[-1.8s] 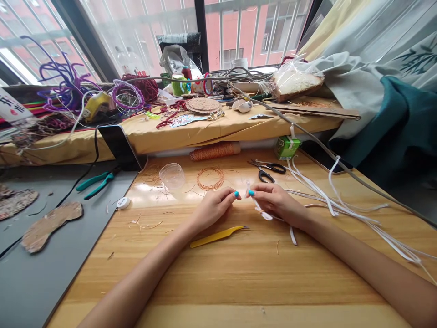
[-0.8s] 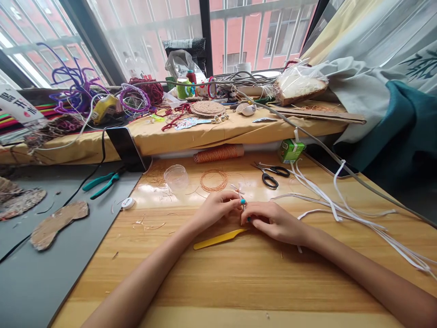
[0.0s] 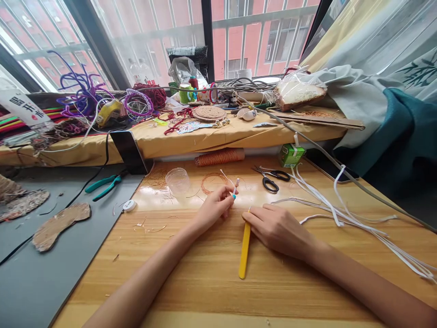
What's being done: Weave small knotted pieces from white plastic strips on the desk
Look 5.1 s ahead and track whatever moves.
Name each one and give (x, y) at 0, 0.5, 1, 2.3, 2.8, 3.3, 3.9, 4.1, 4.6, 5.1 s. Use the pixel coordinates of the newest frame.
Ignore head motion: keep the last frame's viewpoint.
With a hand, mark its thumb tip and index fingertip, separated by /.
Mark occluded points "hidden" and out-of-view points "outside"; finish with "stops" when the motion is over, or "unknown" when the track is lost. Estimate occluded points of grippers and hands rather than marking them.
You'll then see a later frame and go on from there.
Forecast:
yellow tweezers: (246, 242) (263, 206) (262, 211) (267, 206) (268, 206) (267, 206) (266, 207) stops
left hand: (236, 197)/(237, 194) (238, 196)/(239, 191) (239, 198)/(238, 199) (239, 199)/(236, 198) (241, 200)/(237, 198) (242, 204)/(239, 200) (242, 203)/(243, 199) (241, 201)/(242, 202) stops
right hand: (252, 221)/(249, 224) (257, 209)/(252, 197) (251, 214)/(239, 205) (255, 208)/(244, 202) (258, 208)/(246, 203) (257, 209)/(247, 207) (257, 210)/(246, 214) (257, 211)/(247, 215) (259, 214)/(252, 219) (255, 208)/(252, 211)

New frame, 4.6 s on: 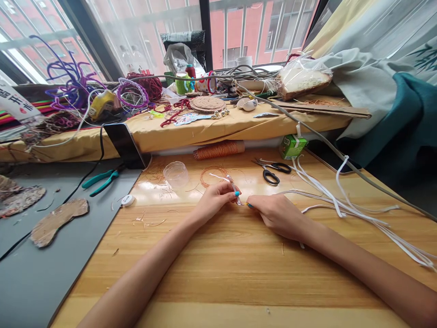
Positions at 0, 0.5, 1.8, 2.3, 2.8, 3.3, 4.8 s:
small knotted white plastic strip: (234, 187) (233, 186) (233, 186) (235, 187) (235, 187) (235, 189) (237, 199)
right hand: (259, 206)/(253, 211) (256, 201)/(253, 204) (255, 203)/(246, 201) (254, 202)/(247, 199) (254, 204)/(247, 203) (257, 200)/(247, 201) (256, 205)/(253, 209)

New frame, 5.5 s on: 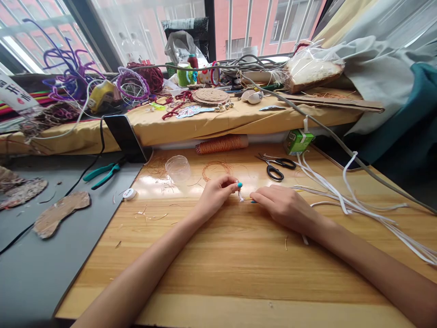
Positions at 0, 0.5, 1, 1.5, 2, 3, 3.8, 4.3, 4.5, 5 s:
right hand: (259, 199)/(252, 200) (260, 201)/(249, 198) (259, 196)/(249, 194) (259, 197)/(248, 195) (256, 198)/(249, 191) (262, 192)/(254, 190) (262, 193)/(252, 192) (261, 192)/(252, 196) (260, 193)/(255, 200) (260, 191)/(253, 194)

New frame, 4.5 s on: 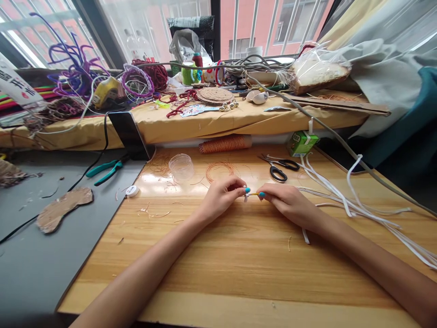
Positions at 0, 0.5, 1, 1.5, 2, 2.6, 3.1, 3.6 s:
small knotted white plastic strip: (246, 196) (245, 191) (246, 195) (238, 195) (258, 208) (252, 197) (252, 205) (255, 192)
yellow tweezers: (270, 195) (271, 193) (271, 192) (309, 160) (277, 206) (276, 207) (281, 213) (280, 219)
left hand: (248, 190)/(247, 192) (244, 182)/(245, 184) (250, 190)/(253, 191) (240, 181)/(244, 180) (254, 196)/(252, 193) (248, 188)/(248, 183) (246, 187)/(244, 190) (237, 183)/(237, 181)
right hand: (264, 194)/(259, 200) (264, 192)/(256, 195) (264, 191)/(257, 190) (303, 159)/(294, 158) (259, 204)/(255, 204) (257, 201)/(259, 203) (261, 214)/(259, 215) (255, 204)/(252, 211)

